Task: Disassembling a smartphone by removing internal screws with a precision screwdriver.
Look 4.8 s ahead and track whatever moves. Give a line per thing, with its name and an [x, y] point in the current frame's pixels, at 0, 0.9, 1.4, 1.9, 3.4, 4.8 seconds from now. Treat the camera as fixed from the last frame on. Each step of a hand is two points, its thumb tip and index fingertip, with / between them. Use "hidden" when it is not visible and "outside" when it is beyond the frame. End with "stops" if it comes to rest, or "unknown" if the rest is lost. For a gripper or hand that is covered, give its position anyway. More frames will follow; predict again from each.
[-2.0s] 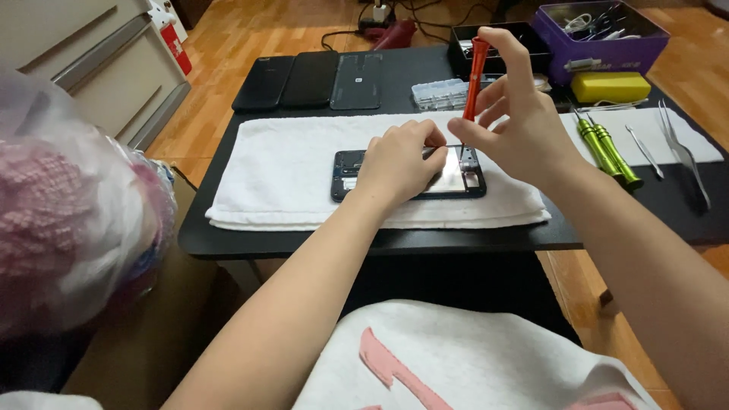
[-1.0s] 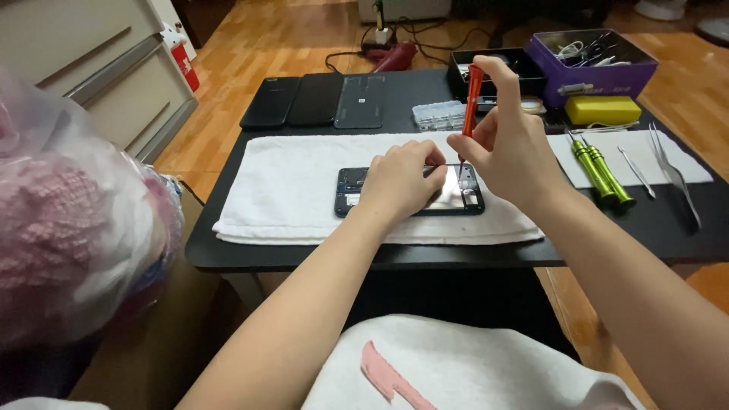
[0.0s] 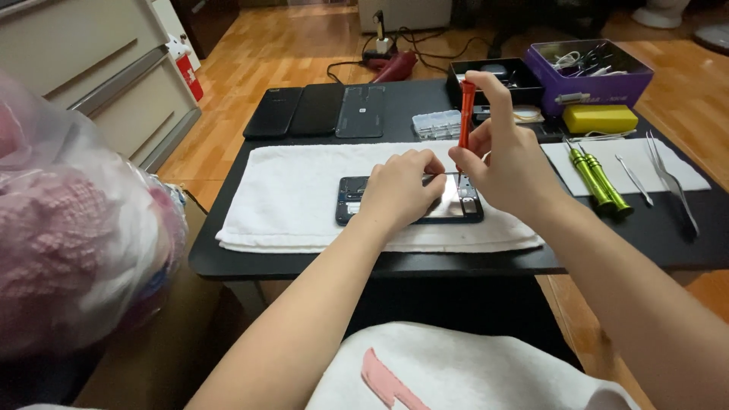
right hand: [455, 157]/[467, 79] [458, 155]/[472, 81] [466, 151]/[483, 74] [455, 155]/[466, 79] [453, 150]/[446, 80] [449, 149]/[453, 76]

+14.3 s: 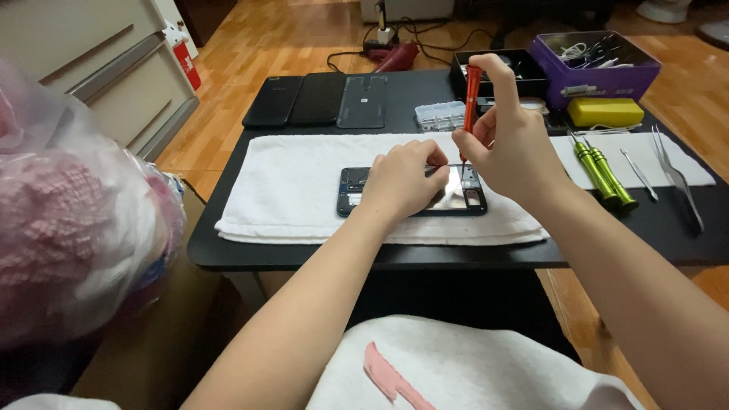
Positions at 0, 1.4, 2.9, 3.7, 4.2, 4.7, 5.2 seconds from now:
right hand: [459, 138]/[472, 62] [453, 138]/[460, 66] [455, 140]/[460, 66] [465, 136]/[474, 61] [459, 141]/[470, 61] [444, 148]/[467, 62] [465, 139]/[485, 57]

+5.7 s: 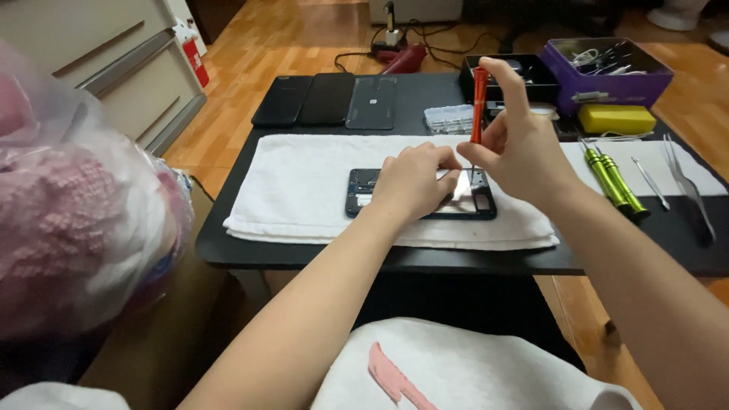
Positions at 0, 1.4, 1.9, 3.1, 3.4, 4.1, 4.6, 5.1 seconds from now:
red precision screwdriver: [477, 117] [488, 118] [528, 132] [536, 138] stops
left hand: [454, 172]/[457, 176] [450, 172]/[457, 178] [462, 177]/[457, 176] [465, 170]/[467, 172] [434, 127]/[434, 127] [418, 118]/[434, 120] [419, 124]/[436, 127] [457, 167]/[456, 169]
right hand: [465, 151]/[483, 63] [480, 154]/[495, 66] [507, 154]/[563, 92] [513, 157]/[570, 104] stops

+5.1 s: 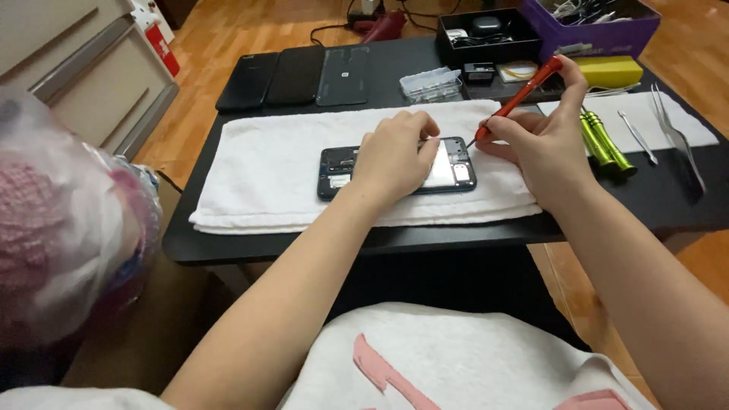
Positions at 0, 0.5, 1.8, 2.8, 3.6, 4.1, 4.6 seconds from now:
red precision screwdriver: [513, 102] [510, 106] [477, 94] [487, 95] [471, 98] [468, 100] [476, 97]
right hand: [490, 122]/[548, 61] [487, 124]/[541, 56] [454, 121]/[484, 42] [468, 124]/[497, 41] [455, 118]/[471, 39] [452, 125]/[467, 46] [455, 115]/[483, 42]

